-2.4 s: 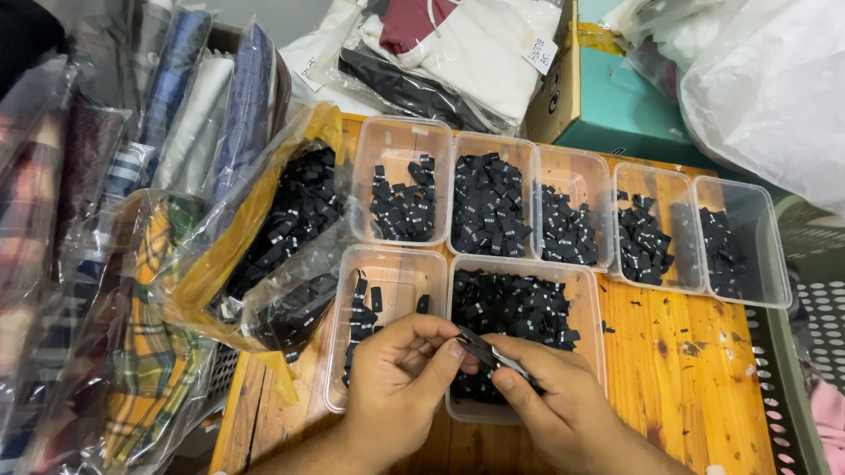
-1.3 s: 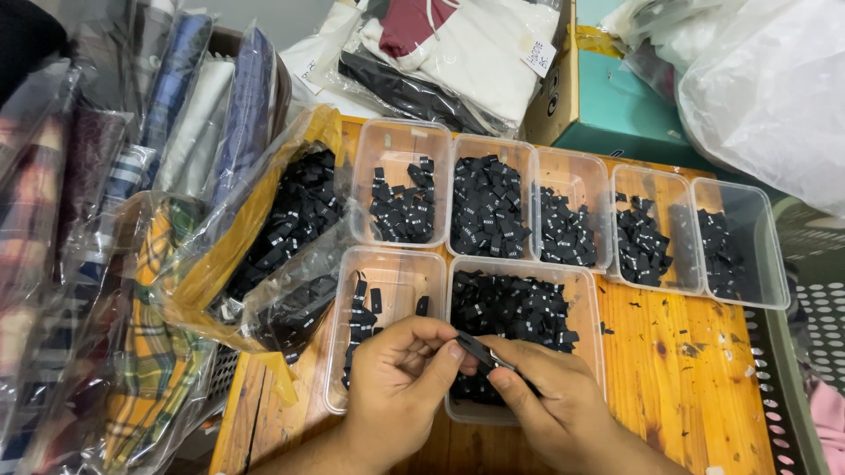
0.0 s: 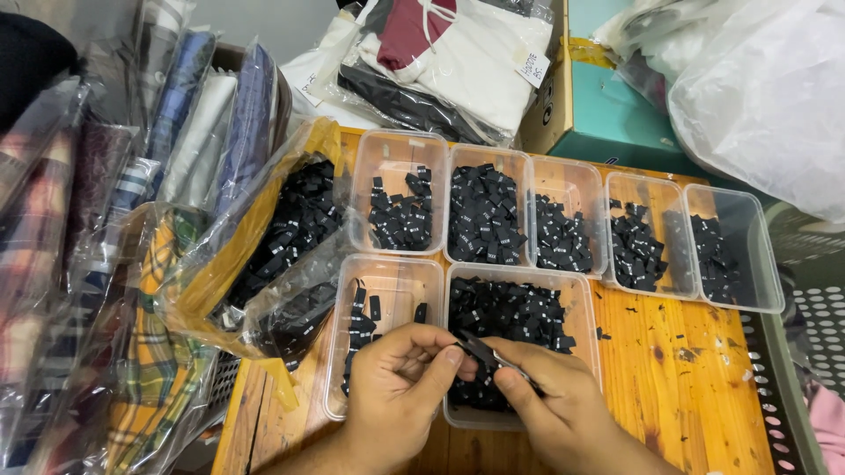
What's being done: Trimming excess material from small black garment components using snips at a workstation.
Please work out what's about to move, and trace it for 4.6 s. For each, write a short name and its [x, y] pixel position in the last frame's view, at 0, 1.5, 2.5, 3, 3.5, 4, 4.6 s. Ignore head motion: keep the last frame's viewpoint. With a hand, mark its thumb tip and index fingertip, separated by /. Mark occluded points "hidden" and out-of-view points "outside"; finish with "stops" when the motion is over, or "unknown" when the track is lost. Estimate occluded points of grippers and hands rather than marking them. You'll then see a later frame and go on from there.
black metal thread snips: [503, 363] [504, 367] [530, 364] [542, 363] [547, 363] [539, 368] [532, 367]
small black fabric label: [459, 343] [462, 343] [498, 371] [497, 367] [500, 374] [493, 372] [485, 361]
left hand: [459, 352]/[461, 353] [461, 354]/[463, 354] [500, 391]/[488, 358] [499, 381]/[489, 370] [496, 390]/[492, 383] [500, 380]/[491, 369] [484, 370]/[477, 376]
right hand: [500, 375]/[474, 347] [496, 376]/[478, 352] [506, 378]/[494, 354] [510, 367]/[508, 367] [516, 366]/[508, 360] [511, 374]/[502, 370] [502, 371]/[494, 363]

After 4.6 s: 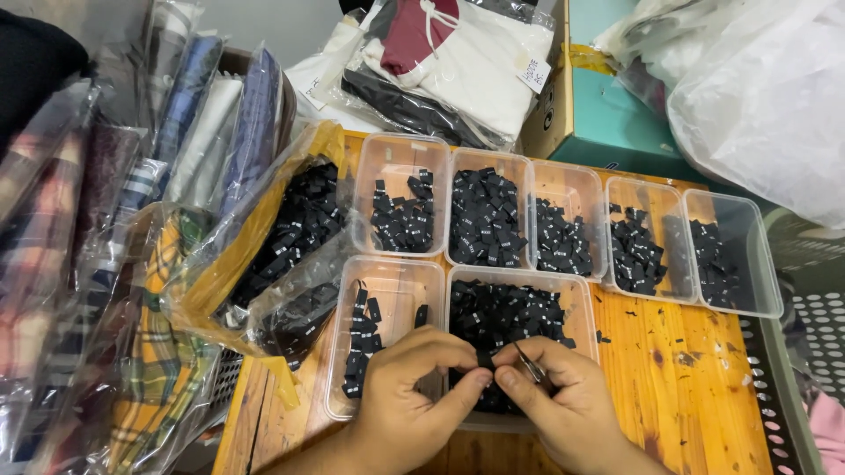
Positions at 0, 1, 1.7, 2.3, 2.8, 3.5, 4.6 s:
black metal thread snips: [532, 368] [523, 366] [531, 353] [508, 352] [496, 374] stops
small black fabric label: [486, 362] [486, 375] [493, 369] [469, 344] [461, 349] stops
left hand: [485, 369]/[478, 375] [486, 383]/[481, 380] [484, 379]/[489, 365] [465, 350]/[466, 345] [454, 354]/[459, 351] [460, 360]/[462, 355] [459, 362]/[464, 356]
right hand: [503, 372]/[495, 364] [499, 374]/[493, 371] [506, 363]/[504, 373] [518, 369]/[486, 348] [494, 398]/[490, 363] stops

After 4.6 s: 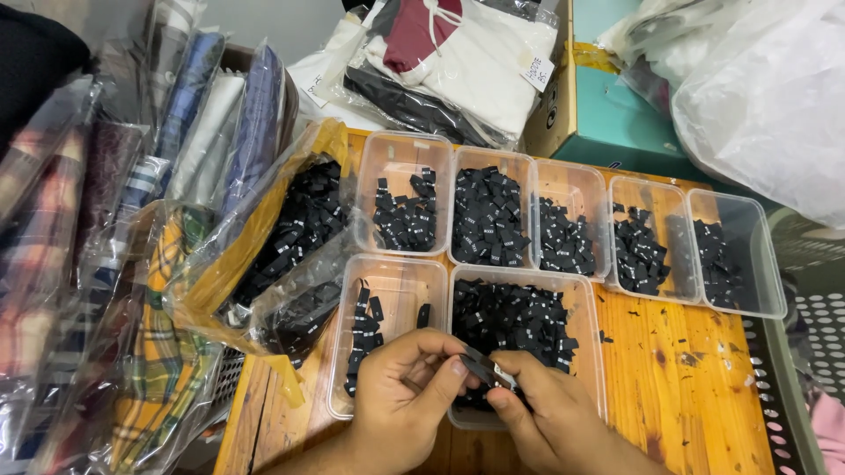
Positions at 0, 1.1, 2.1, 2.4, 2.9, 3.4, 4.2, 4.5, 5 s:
black metal thread snips: [499, 376] [499, 375] [501, 376] [500, 375] [506, 374] [625, 321] [503, 375] stops
small black fabric label: [466, 355] [466, 353] [465, 354] [465, 353] [471, 357] [458, 339] [464, 354] stops
left hand: [462, 361]/[468, 356] [462, 360]/[470, 361] [462, 361]/[464, 358] [462, 361]/[465, 358] [463, 361]/[465, 361] [454, 344]/[455, 343] [460, 358]/[464, 361] stops
right hand: [496, 397]/[490, 366] [498, 398]/[487, 365] [498, 396]/[487, 367] [499, 396]/[488, 367] [507, 391]/[496, 366] [646, 301]/[604, 314] [502, 391]/[493, 369] stops

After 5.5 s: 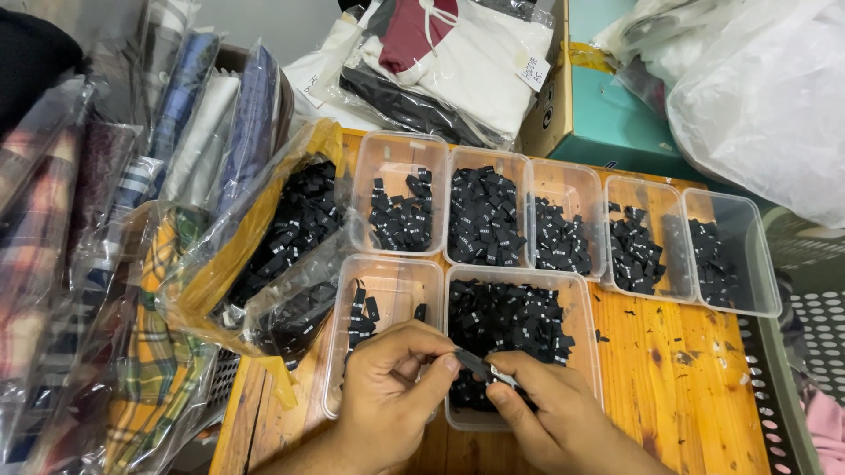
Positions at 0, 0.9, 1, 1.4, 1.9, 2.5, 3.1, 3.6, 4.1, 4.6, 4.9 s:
black metal thread snips: [498, 376] [584, 305] [578, 303] [533, 330] [567, 314] [597, 308] [626, 313] [586, 356] [561, 346] [553, 362] [555, 361]
small black fabric label: hidden hidden hidden hidden [526, 341] [531, 335] [547, 335] [529, 341] [520, 330] [526, 339] [527, 343]
left hand: [455, 356]/[456, 359] [432, 341]/[437, 339] [432, 343]/[431, 346] [439, 336]/[441, 329] [453, 345]/[458, 340] [535, 343]/[532, 350] [524, 342]/[531, 311] [524, 346]/[533, 340] [511, 335]/[519, 327] [517, 342]/[524, 340] [522, 345]/[524, 346]
right hand: [495, 391]/[485, 368] [559, 313]/[554, 298] [555, 316]/[559, 308] [530, 363]/[553, 344] [526, 350]/[543, 335] [540, 346]/[579, 326] [559, 341]/[603, 333] [539, 365]/[564, 366] [571, 359]/[537, 336] [553, 376]/[539, 353] [554, 377]/[540, 356]

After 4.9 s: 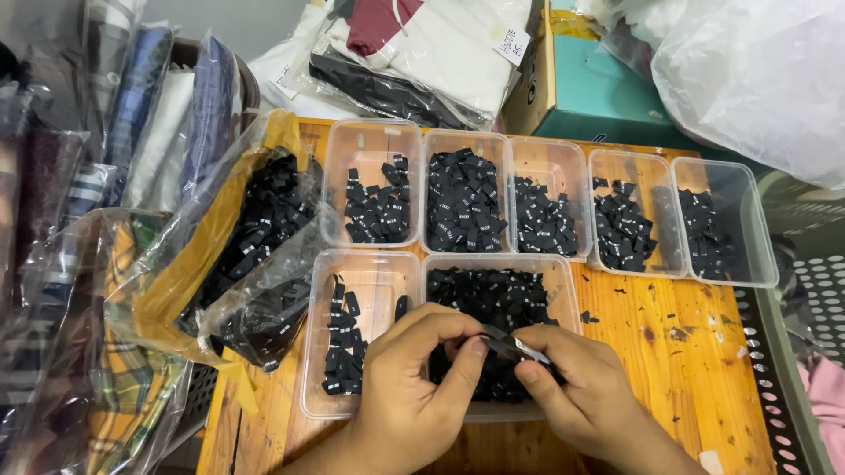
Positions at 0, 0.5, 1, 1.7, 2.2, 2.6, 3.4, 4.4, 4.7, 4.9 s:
black metal thread snips: [526, 350] [524, 349] [526, 352] [525, 353] [527, 354] [527, 353] [530, 350] [531, 349] [546, 320] [547, 312]
left hand: [477, 338]/[482, 339] [478, 342]/[479, 342] [480, 342]/[481, 346] [481, 340]/[485, 348] [482, 342]/[486, 343] [481, 342]/[486, 343] [478, 339]/[482, 343] [479, 338]/[486, 335] [481, 339]/[481, 308] [479, 338]/[478, 331]
right hand: [524, 367]/[512, 344] [522, 368]/[514, 343] [522, 368]/[513, 345] [522, 370]/[510, 346] [523, 369]/[513, 350] [522, 369]/[511, 347] [526, 366]/[515, 345] [527, 363]/[515, 345] [554, 336]/[527, 316] [559, 327]/[528, 311]

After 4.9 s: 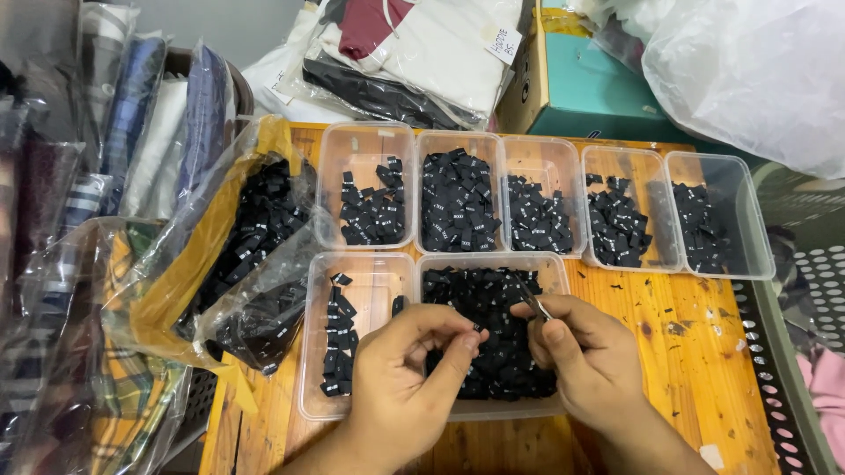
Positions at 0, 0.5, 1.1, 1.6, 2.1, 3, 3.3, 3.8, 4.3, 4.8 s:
black metal thread snips: [539, 309] [541, 314] [552, 344] [544, 342] [540, 343] [530, 323] [520, 332] [502, 344] stops
small black fabric label: [477, 329] [500, 308] [515, 327] [496, 342] [503, 348] [496, 338] [464, 315] [465, 324] stops
left hand: [470, 336]/[468, 329] [470, 354]/[498, 305] [495, 359]/[506, 303] [490, 348]/[486, 341] [498, 354]/[492, 347] [492, 345]/[479, 324] [462, 323]/[461, 304] [456, 328]/[453, 321] [464, 331]/[440, 306] [465, 333]/[439, 309]
right hand: [550, 324]/[521, 309] [560, 330]/[520, 318] [520, 349]/[526, 354] [521, 353]/[510, 347] [510, 354]/[514, 351] [523, 340]/[510, 340] [531, 345]/[500, 350] [506, 357]/[493, 362] stops

